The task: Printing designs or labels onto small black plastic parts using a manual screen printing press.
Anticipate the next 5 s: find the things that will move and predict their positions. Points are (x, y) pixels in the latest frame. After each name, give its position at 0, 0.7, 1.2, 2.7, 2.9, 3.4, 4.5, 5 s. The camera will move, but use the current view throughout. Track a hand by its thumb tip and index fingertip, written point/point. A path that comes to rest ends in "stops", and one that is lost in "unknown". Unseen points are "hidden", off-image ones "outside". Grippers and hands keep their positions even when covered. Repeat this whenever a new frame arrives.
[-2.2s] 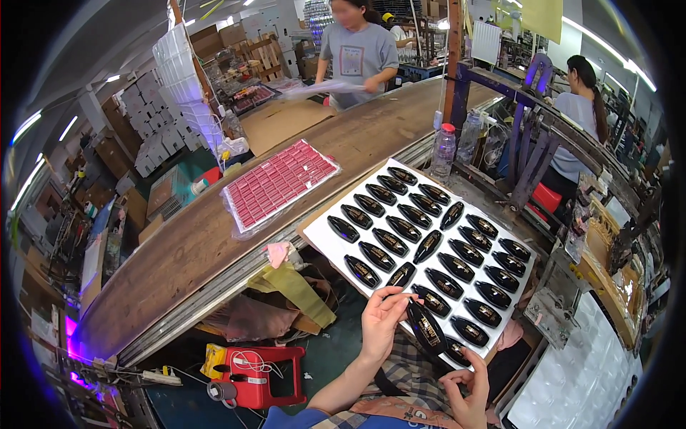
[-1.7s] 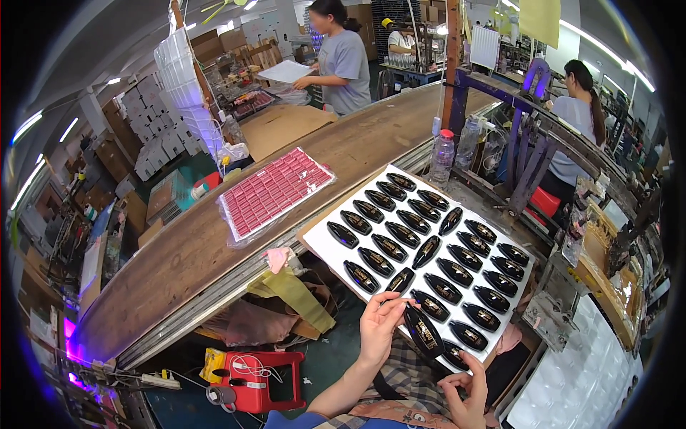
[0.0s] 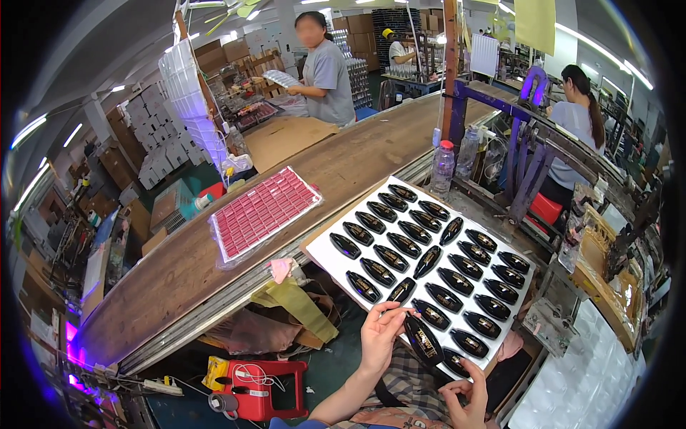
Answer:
left hand: (400, 315)/(398, 305) (397, 316)/(394, 306) (397, 318)/(395, 308) (398, 319)/(395, 309) (397, 320)/(394, 308) (398, 321)/(395, 310) (385, 316)/(389, 309) (306, 244)/(307, 241)

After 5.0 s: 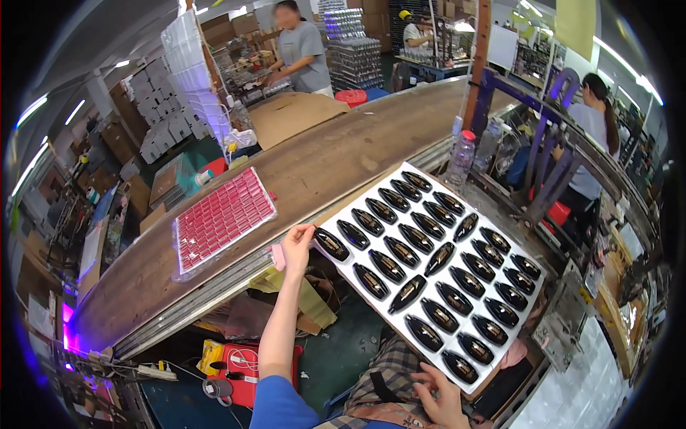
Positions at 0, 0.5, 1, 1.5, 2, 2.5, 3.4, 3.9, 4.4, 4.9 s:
left hand: (312, 230)/(312, 228) (313, 241)/(313, 236) (319, 340)/(321, 334) (324, 380)/(325, 376) (278, 356)/(277, 352) (243, 259)/(242, 257) (249, 217)/(243, 208) (144, 285)/(132, 284) (122, 347)/(113, 345) (121, 333)/(115, 333)
right hand: (421, 387)/(426, 365) (416, 384)/(419, 362) (402, 414)/(400, 394) (380, 417)/(375, 400) (351, 408)/(348, 392) (348, 380)/(347, 365) (343, 358)/(345, 349) (329, 378)/(328, 365) (305, 391)/(301, 378) unknown

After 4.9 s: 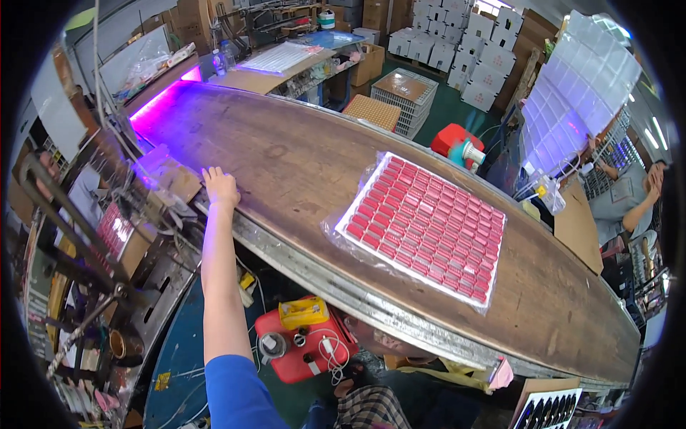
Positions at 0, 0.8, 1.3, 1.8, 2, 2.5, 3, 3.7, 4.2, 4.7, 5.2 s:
black oval plastic part with gold print: outside outside outside outside outside outside outside outside (530, 406) (538, 348) (527, 337)
white tray of printed black parts: (549, 411) (549, 411) (549, 411) (549, 411) (549, 411) outside outside (537, 375) (525, 325) (518, 274) (509, 264)
left hand: (233, 191)/(225, 181) (220, 169)/(208, 158) (330, 210)/(333, 212) (502, 398)/(503, 398) (523, 393)/(525, 387) (536, 382)/(539, 381) (535, 365)/(539, 368) (481, 301)/(488, 298) (434, 282)/(443, 275) (422, 280)/(429, 275) (227, 255)/(197, 244)

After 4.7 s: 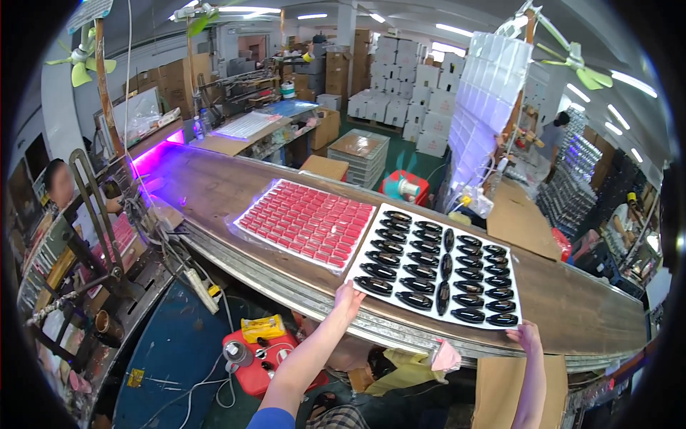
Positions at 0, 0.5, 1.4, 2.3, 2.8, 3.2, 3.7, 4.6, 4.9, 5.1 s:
black oval plastic part with gold print: (467, 315) (459, 312) (447, 312) stops
white tray of printed black parts: (445, 267) (437, 263) (430, 259) stops
left hand: (350, 279)/(358, 276) (200, 253)/(180, 246) (326, 281)/(330, 283) (318, 271)/(319, 273) (329, 294)/(331, 299) outside outside unknown
right hand: (520, 328)/(514, 322) (510, 328)/(505, 325) (510, 335)/(511, 329) (490, 330)/(489, 330) (506, 344)/(508, 339) outside unknown

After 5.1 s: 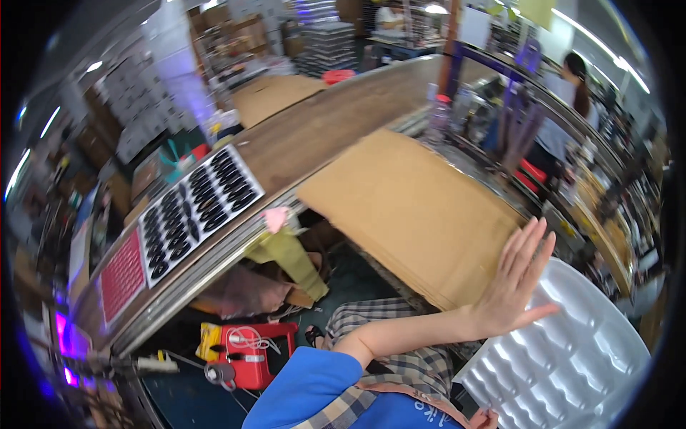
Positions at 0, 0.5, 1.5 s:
empty white molded tray: (563, 359) (376, 200) (404, 216)
left hand: (549, 307)/(545, 235) (271, 235)/(252, 218) (347, 232)/(350, 226)
right hand: (486, 400)/(482, 401) (452, 322)/(450, 304) unknown

